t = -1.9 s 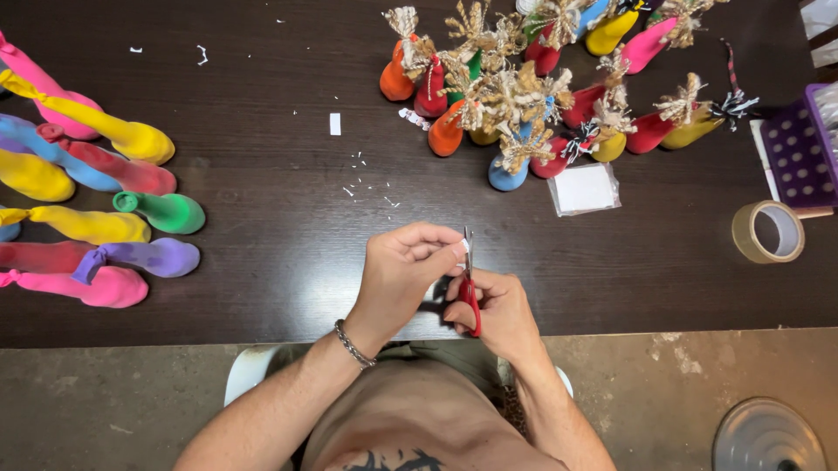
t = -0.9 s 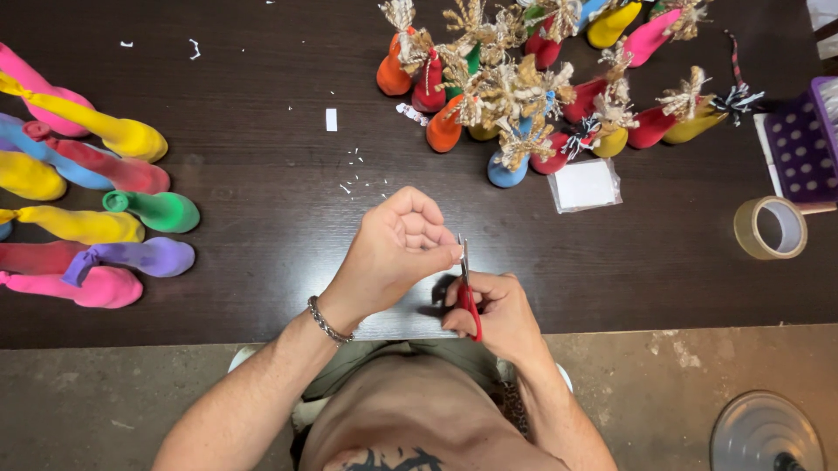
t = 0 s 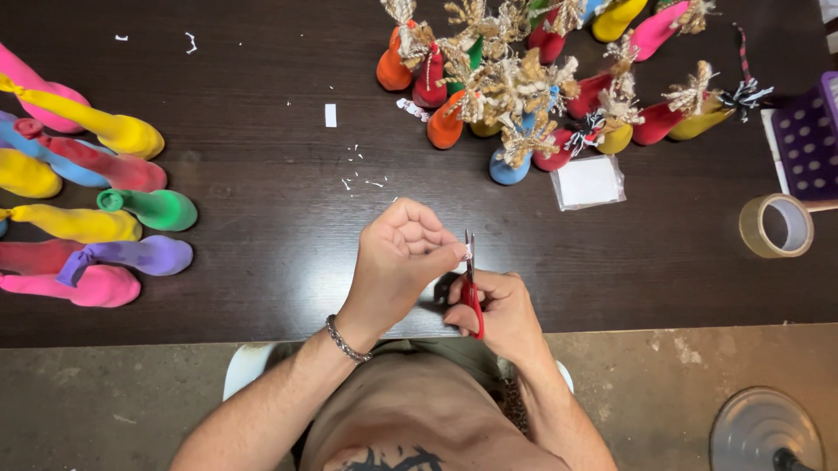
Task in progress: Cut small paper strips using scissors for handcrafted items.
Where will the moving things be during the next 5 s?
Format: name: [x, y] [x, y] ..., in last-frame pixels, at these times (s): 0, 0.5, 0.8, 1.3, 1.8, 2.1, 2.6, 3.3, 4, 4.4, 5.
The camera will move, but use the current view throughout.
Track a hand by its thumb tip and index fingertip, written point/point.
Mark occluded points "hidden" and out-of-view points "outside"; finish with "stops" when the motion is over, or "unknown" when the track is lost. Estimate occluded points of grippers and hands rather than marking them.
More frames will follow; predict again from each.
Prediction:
red-handled scissors: [469, 288] [471, 285] [471, 285] [471, 286] [470, 283] [478, 285] [516, 275] [519, 281] [498, 279] [516, 280] [513, 262]
tiny printed paper cutout: [467, 250] [467, 248] [466, 243] [468, 243] [468, 245] [471, 250] [434, 180] [392, 101] stops
small printed white paper strip: [330, 115] [330, 115] [330, 115] [330, 115] [330, 115] [330, 115] [330, 115] [330, 115] [339, 135] [345, 146] [458, 271]
left hand: [457, 249]/[438, 231] [457, 246]/[444, 215] [458, 238]/[440, 207] [461, 244]/[467, 240] [460, 250]/[467, 245] [462, 250]/[468, 246] [406, 195]/[417, 199] [336, 137]/[340, 98] [322, 126]/[327, 126] [326, 135]/[340, 117] [425, 247]/[433, 217]
right hand: [435, 314]/[448, 304] [435, 308]/[451, 306] [435, 310]/[453, 309] [436, 313]/[450, 305] [435, 312]/[449, 302] [443, 306]/[454, 301] [484, 298]/[483, 288] [488, 306]/[484, 294] [466, 309]/[468, 293] [546, 320]/[460, 281] [464, 276]/[483, 247]

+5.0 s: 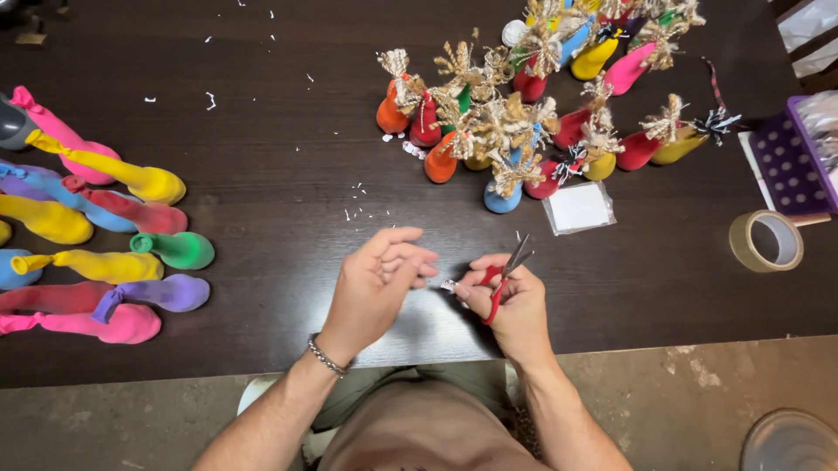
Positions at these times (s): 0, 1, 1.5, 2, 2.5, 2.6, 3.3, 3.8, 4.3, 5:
red-handled scissors: [503, 276] [461, 305] [460, 302] [460, 297] [459, 294] [460, 292] [461, 292] [464, 293] [461, 294] [455, 299]
small printed white paper strip: [449, 285] [454, 255] [454, 266] [448, 262] [453, 254] [455, 256] [456, 258] [456, 258] [452, 258] [444, 258]
left hand: [417, 263]/[423, 236] [445, 258]/[453, 265] [451, 271]/[457, 271] [450, 264]/[454, 264] [454, 257]/[455, 260] [453, 261]/[457, 264] [452, 266]/[458, 265] [455, 267]/[462, 266] [449, 263]/[455, 265] [443, 261]/[449, 261]
right hand: [457, 291]/[474, 264] [434, 340]/[437, 314] [428, 330]/[437, 317] [431, 321]/[440, 318] [432, 325]/[438, 305] [428, 323]/[434, 303] [425, 324]/[438, 315] [426, 324]/[440, 316] [430, 328]/[439, 317] [422, 327]/[438, 325]

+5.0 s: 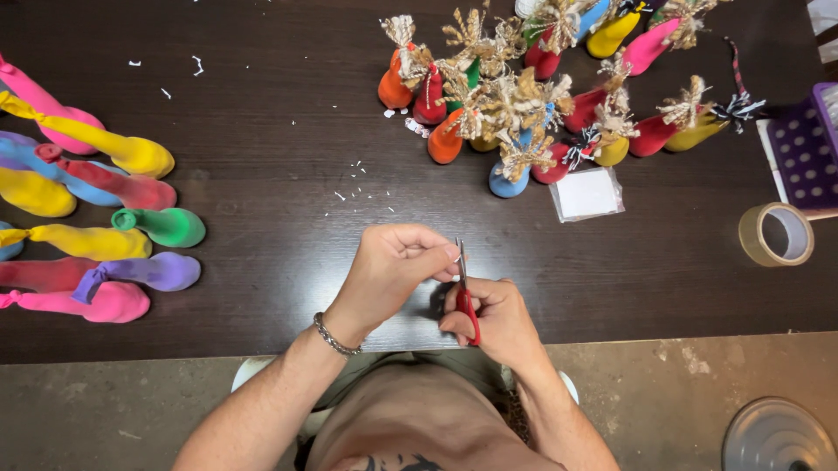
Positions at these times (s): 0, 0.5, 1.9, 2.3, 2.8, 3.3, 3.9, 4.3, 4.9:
small printed white paper strip: [458, 254] [434, 271] [452, 261] [457, 265] [449, 254] [450, 268] [454, 268] [461, 268] [464, 261]
left hand: [454, 253]/[460, 253] [433, 269]/[432, 263] [446, 260]/[437, 228] [449, 263]/[436, 242] [443, 256]/[449, 246] [445, 262]/[442, 223] [451, 265]/[445, 224] [459, 287]/[460, 281] [453, 275]/[462, 277]
right hand: [429, 320]/[445, 317] [444, 324]/[448, 306] [435, 330]/[444, 314] [433, 328]/[443, 313] [444, 322]/[446, 293] [434, 338]/[442, 309] [432, 331]/[441, 309] stops

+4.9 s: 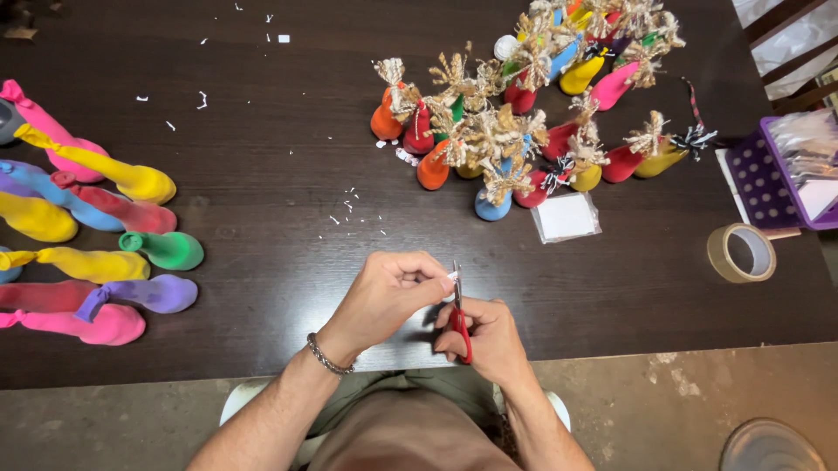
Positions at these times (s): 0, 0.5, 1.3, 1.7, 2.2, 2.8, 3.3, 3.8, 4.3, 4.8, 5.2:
red-handled scissors: [458, 311] [457, 312] [456, 316] [456, 317] [470, 313] [494, 304] [460, 312] stops
small printed white paper strip: [453, 275] [450, 276] [448, 278] [447, 281] [446, 292] [450, 310] [461, 280] [460, 281] [454, 285] stops
left hand: [444, 288]/[452, 290] [446, 281]/[453, 279] [439, 285]/[450, 281] [445, 296]/[451, 293] [444, 302]/[445, 299] [446, 311]/[439, 317] [452, 290]/[459, 290] stops
right hand: [425, 342]/[435, 330] [424, 343]/[436, 334] [424, 347]/[435, 336] [423, 349]/[436, 340] [437, 349]/[439, 317] [450, 312]/[465, 288] [428, 344]/[436, 325] [429, 342]/[443, 332] stops

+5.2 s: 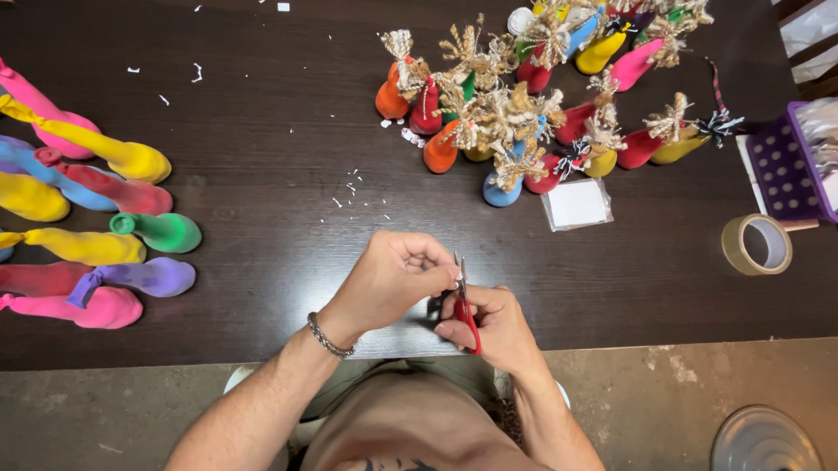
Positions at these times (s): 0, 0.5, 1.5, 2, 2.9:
red-handled scissors: [462, 301] [469, 299] [468, 298] [463, 302] [497, 292]
left hand: [457, 281]/[463, 277] [461, 277]/[470, 274] [457, 267]/[463, 267] [454, 272]/[459, 270] [395, 149]/[408, 143]
right hand: [432, 327]/[442, 320] [439, 321]/[448, 314] [434, 320]/[448, 323] [430, 325]/[444, 328] [473, 321]/[460, 304]

